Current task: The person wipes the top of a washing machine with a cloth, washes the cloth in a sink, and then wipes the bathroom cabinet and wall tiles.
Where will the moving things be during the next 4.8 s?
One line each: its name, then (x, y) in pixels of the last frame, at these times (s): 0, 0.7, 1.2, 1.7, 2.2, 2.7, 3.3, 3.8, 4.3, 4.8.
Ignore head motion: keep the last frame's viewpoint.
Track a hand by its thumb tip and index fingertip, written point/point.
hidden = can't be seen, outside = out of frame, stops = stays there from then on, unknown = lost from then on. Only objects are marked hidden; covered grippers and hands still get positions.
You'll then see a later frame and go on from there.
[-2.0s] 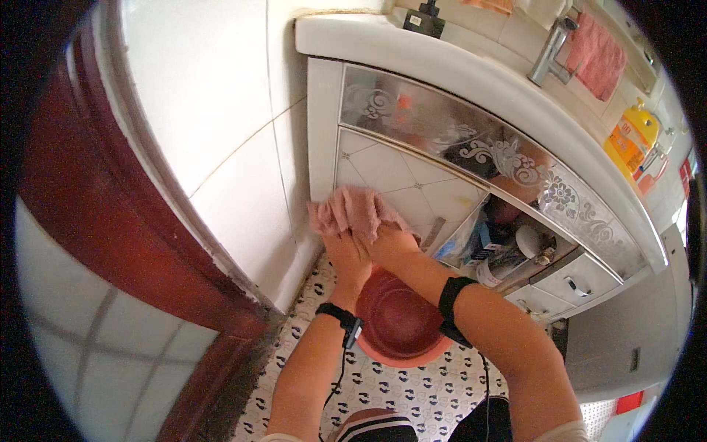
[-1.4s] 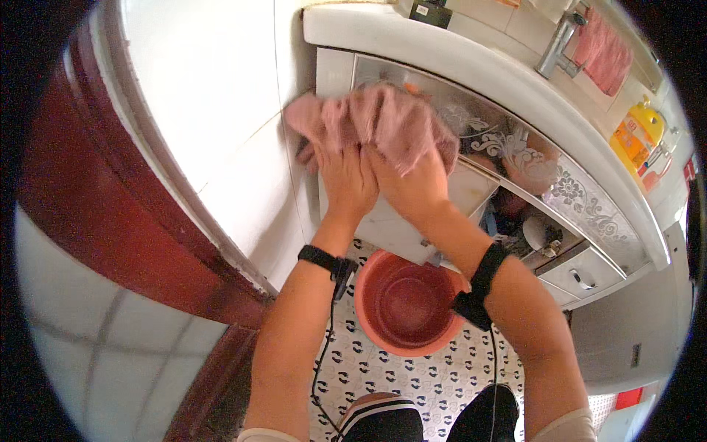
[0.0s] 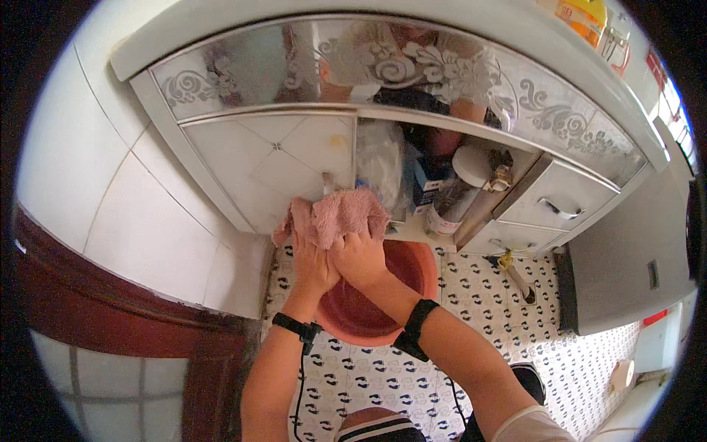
dusty pink cleaning cloth: (335, 217) (425, 260) (487, 242) (536, 209) (534, 246) hidden hidden hidden hidden hidden
left hand: (336, 243)/(319, 206) (415, 291)/(410, 251) (474, 264)/(487, 238) (508, 243)/(520, 216) (519, 275)/(531, 254) unknown
right hand: (335, 248)/(337, 233) (399, 289)/(399, 267) (473, 252)/(491, 228) (527, 223)/(545, 204) (523, 257)/(543, 231) unknown

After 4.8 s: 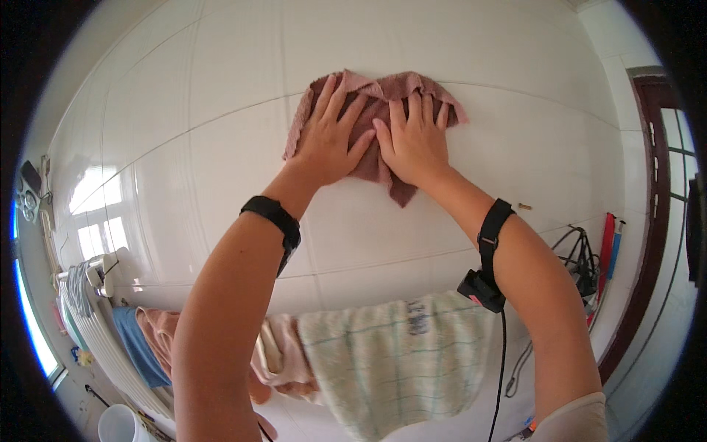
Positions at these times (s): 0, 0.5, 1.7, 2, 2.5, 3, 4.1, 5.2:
dusty pink cleaning cloth: (372, 122) (174, 166) (396, 86) (258, 107) (138, 190) (211, 159) (202, 242) (330, 226)
left hand: (369, 135)/(367, 99) (174, 184)/(167, 160) (391, 89)/(390, 61) (249, 117)/(249, 89) (139, 197)/(130, 179) (211, 171)/(203, 144) (208, 266)/(195, 230) (323, 279)/(302, 203)
right hand: (376, 121)/(393, 99) (171, 173)/(181, 149) (402, 86)/(411, 60) (265, 103)/(274, 74) (135, 190)/(138, 168) (217, 159)/(222, 134) (209, 258)/(211, 220) (344, 281)/(335, 202)

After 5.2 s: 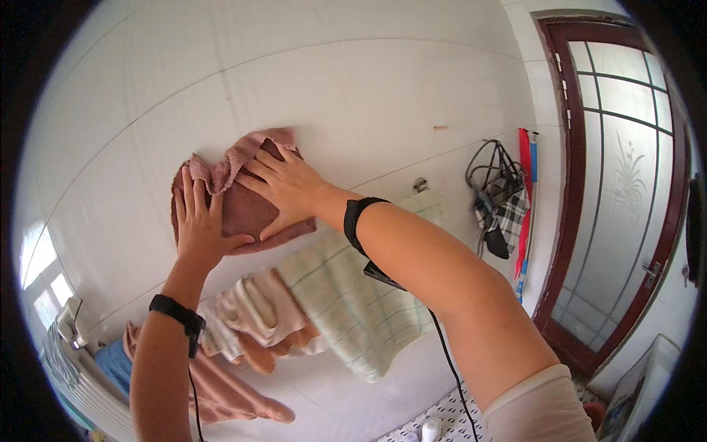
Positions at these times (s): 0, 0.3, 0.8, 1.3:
dusty pink cleaning cloth: (241, 193) (314, 161) (365, 143) (372, 94)
left hand: (247, 240)/(215, 182) (320, 204)/(298, 135) (373, 176)/(355, 114) (367, 110)/(361, 80)
right hand: (264, 235)/(240, 173) (330, 205)/(316, 141) (379, 180)/(373, 125) (377, 114)/(379, 77)

